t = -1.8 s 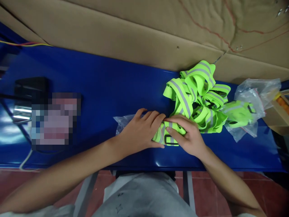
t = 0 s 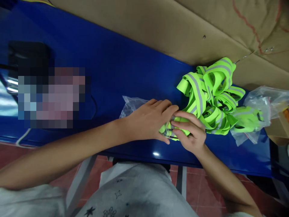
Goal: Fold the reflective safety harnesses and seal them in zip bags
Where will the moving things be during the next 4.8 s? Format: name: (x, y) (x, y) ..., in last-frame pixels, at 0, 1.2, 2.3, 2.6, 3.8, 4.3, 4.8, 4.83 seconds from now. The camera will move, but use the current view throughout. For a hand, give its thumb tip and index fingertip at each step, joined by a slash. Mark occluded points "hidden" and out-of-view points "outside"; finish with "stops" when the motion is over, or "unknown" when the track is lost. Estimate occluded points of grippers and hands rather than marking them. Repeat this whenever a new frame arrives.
folded neon reflective harness: (169, 127) (168, 127) (135, 115) (164, 127) (161, 141) (160, 140) (158, 136) (158, 136)
clear zip bag: (142, 115) (142, 118) (139, 117) (156, 123) (162, 137) (162, 137) (160, 132) (160, 132)
left hand: (168, 141)/(175, 113) (178, 136)/(179, 108) (173, 131)/(184, 134) (185, 140)/(178, 121) (178, 124)/(176, 117) (173, 119)/(173, 119) (166, 106)/(173, 115) (165, 105)/(172, 114)
right hand: (174, 131)/(172, 125) (176, 144)/(175, 119) (157, 150)/(160, 138) (173, 138)/(172, 134) (184, 129)/(193, 130) (182, 130)/(187, 124) (185, 125)/(185, 129) (186, 125)/(185, 129)

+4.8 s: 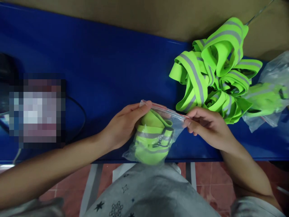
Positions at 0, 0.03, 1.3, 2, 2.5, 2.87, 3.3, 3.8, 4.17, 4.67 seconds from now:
folded neon reflective harness: (153, 139) (153, 139) (156, 144) (158, 151) (159, 152) (159, 156) (159, 162) (160, 162) (172, 144) (154, 86)
clear zip bag: (154, 134) (154, 134) (157, 140) (158, 147) (158, 149) (158, 154) (158, 160) (158, 160) (172, 143) (161, 79)
left hand: (155, 102)/(167, 111) (154, 102)/(166, 111) (161, 111)/(171, 118) (168, 121)/(178, 119) (177, 149)/(173, 108) (181, 155)/(175, 109) (181, 159)/(175, 110) (183, 164)/(174, 108) (171, 173)/(175, 113) (145, 102)/(139, 65)
right hand: (184, 121)/(184, 124) (184, 121)/(185, 124) (179, 128)/(182, 128) (175, 132)/(178, 133) (173, 131)/(174, 132) (172, 134)/(174, 135) (171, 136)/(172, 136) (167, 138)/(171, 138) (186, 122)/(187, 121) (211, 111)/(223, 97)

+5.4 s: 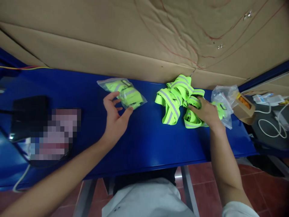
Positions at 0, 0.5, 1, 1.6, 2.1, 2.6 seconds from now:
neon reflective harness with black buckle: (186, 89) (187, 91) (196, 94) (157, 101) (161, 102) (160, 102)
left hand: (132, 109)/(119, 95) (140, 116)/(142, 111) (152, 131)/(155, 125) (141, 108)/(140, 110) (142, 112)/(144, 109) (153, 135)/(156, 126)
right hand: (188, 106)/(197, 98) (193, 101)/(196, 93) (203, 110)/(210, 95) (169, 131)/(162, 131) (159, 134)/(161, 113) (160, 134)/(158, 118)

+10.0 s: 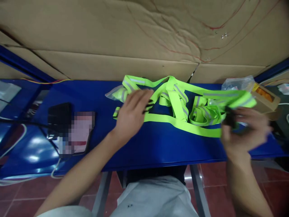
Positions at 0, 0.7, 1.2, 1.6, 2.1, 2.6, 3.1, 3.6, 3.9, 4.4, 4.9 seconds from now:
neon reflective harness with black buckle: (172, 102) (159, 99) (159, 102) (161, 102) (163, 108) (163, 111) (164, 116) (163, 114) (164, 137) (164, 118) (165, 114)
left hand: (140, 108)/(152, 92) (147, 116)/(158, 99) (150, 118)/(162, 102) (160, 128)/(165, 106) (157, 131)/(156, 116) (160, 139)/(149, 122) (136, 149)/(162, 148) (157, 138)/(154, 145) (127, 204)/(148, 192) (161, 134)/(161, 134) (164, 124)/(163, 127)
right hand: (208, 118)/(212, 118) (176, 116)/(172, 113) (173, 119)/(169, 118) (172, 122)/(170, 122) (167, 141)/(172, 107) (170, 142)/(164, 126) (192, 137)/(170, 130) unknown

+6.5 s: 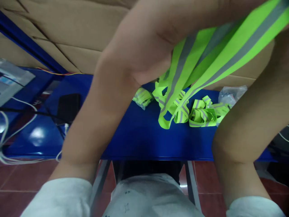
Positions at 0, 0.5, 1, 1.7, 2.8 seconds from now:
neon reflective harness with black buckle: hidden (205, 76) (194, 82) (173, 84) (180, 65)

